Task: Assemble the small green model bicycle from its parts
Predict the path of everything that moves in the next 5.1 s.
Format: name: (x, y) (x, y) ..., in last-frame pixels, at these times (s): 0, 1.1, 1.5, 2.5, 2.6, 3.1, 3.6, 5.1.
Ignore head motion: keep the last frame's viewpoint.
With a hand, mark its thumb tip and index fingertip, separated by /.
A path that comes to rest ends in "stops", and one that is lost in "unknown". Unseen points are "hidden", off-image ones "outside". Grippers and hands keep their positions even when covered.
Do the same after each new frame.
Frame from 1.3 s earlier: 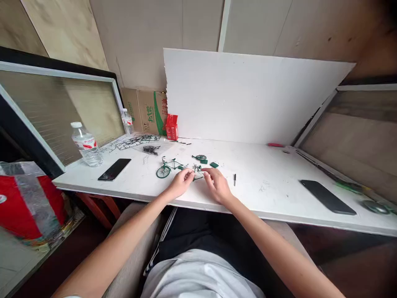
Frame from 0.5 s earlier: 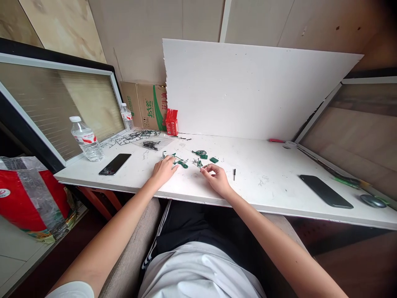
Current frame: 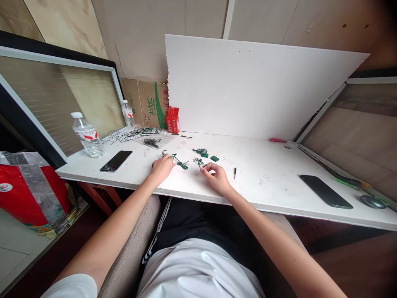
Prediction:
green model bicycle frame: (176, 160) (193, 159) (200, 158) (199, 158) (198, 158) (197, 161) stops
left hand: (176, 164)/(172, 164) (197, 157)/(194, 160) (198, 160)/(200, 158) (198, 163)/(198, 161) (198, 164)/(197, 161) (199, 164)/(198, 163) stops

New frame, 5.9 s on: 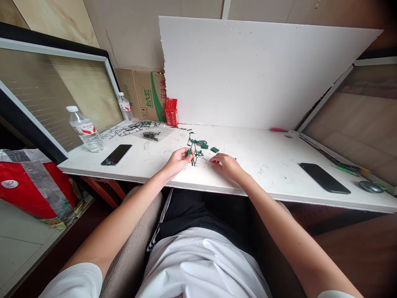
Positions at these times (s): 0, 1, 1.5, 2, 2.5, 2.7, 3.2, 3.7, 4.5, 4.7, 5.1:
thin metal bicycle part: (206, 161) (205, 158) (202, 153) stops
left hand: (197, 155)/(194, 155) (200, 156)/(198, 156) (203, 156)/(203, 153) (204, 156)/(204, 154) (204, 157)/(203, 156) (204, 157)/(204, 156) (204, 158)/(203, 156) (204, 160)/(202, 155) (205, 159)/(203, 156) (204, 158)/(203, 156) (204, 158)/(201, 153)
right hand: (214, 163)/(209, 164) (210, 160)/(209, 162) (203, 153)/(203, 155) stops

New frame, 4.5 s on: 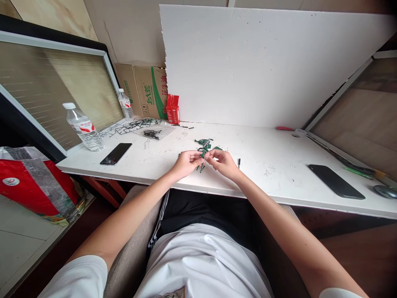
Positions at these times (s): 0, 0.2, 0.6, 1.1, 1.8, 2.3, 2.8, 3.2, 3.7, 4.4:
small black screwdriver: (239, 163) (239, 163) (239, 163) (239, 163) (239, 163) (239, 163) (239, 163) hidden hidden (230, 155)
right hand: (206, 156)/(205, 160) (206, 156)/(205, 160) (206, 156)/(204, 159) (206, 155)/(208, 161) (202, 159)/(203, 163) (202, 159)/(204, 163) (202, 160)/(203, 164) (221, 151)/(221, 154) (240, 161)/(240, 160) (229, 149)/(229, 146)

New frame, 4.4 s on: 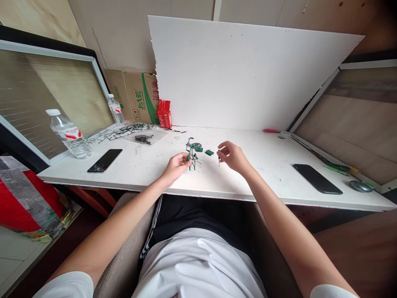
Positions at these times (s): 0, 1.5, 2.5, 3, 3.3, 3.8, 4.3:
small black screwdriver: (219, 158) (201, 157) (200, 159) (199, 161) (200, 164) stops
right hand: (218, 152)/(218, 149) (205, 154)/(204, 154) (202, 156)/(203, 157) (197, 162)/(195, 164) (192, 167)/(194, 167) stops

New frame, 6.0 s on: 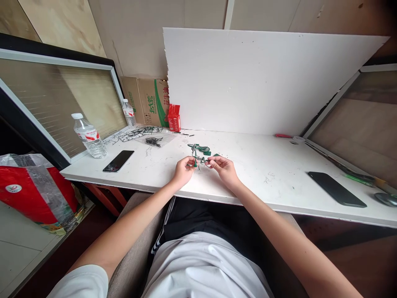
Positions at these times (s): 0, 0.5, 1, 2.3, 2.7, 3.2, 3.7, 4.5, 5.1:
right hand: (211, 160)/(209, 160) (210, 160)/(208, 161) (210, 159)/(208, 161) (210, 159)/(210, 171) (212, 158)/(213, 169) (210, 160)/(214, 172) (212, 158)/(215, 172) (203, 168)/(215, 168) (205, 168)/(214, 170)

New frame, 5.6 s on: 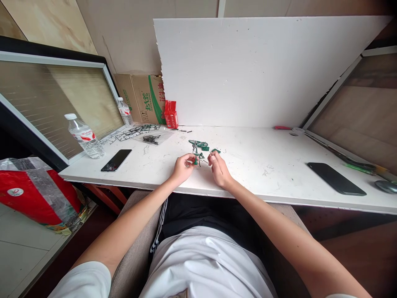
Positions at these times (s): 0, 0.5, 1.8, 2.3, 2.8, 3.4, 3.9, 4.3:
right hand: (211, 156)/(210, 163) (206, 157)/(201, 155) (206, 158)/(202, 156) (206, 159)/(204, 158) (204, 159)/(203, 159) (205, 159)/(203, 161) (208, 155)/(207, 165) (205, 159)/(206, 162)

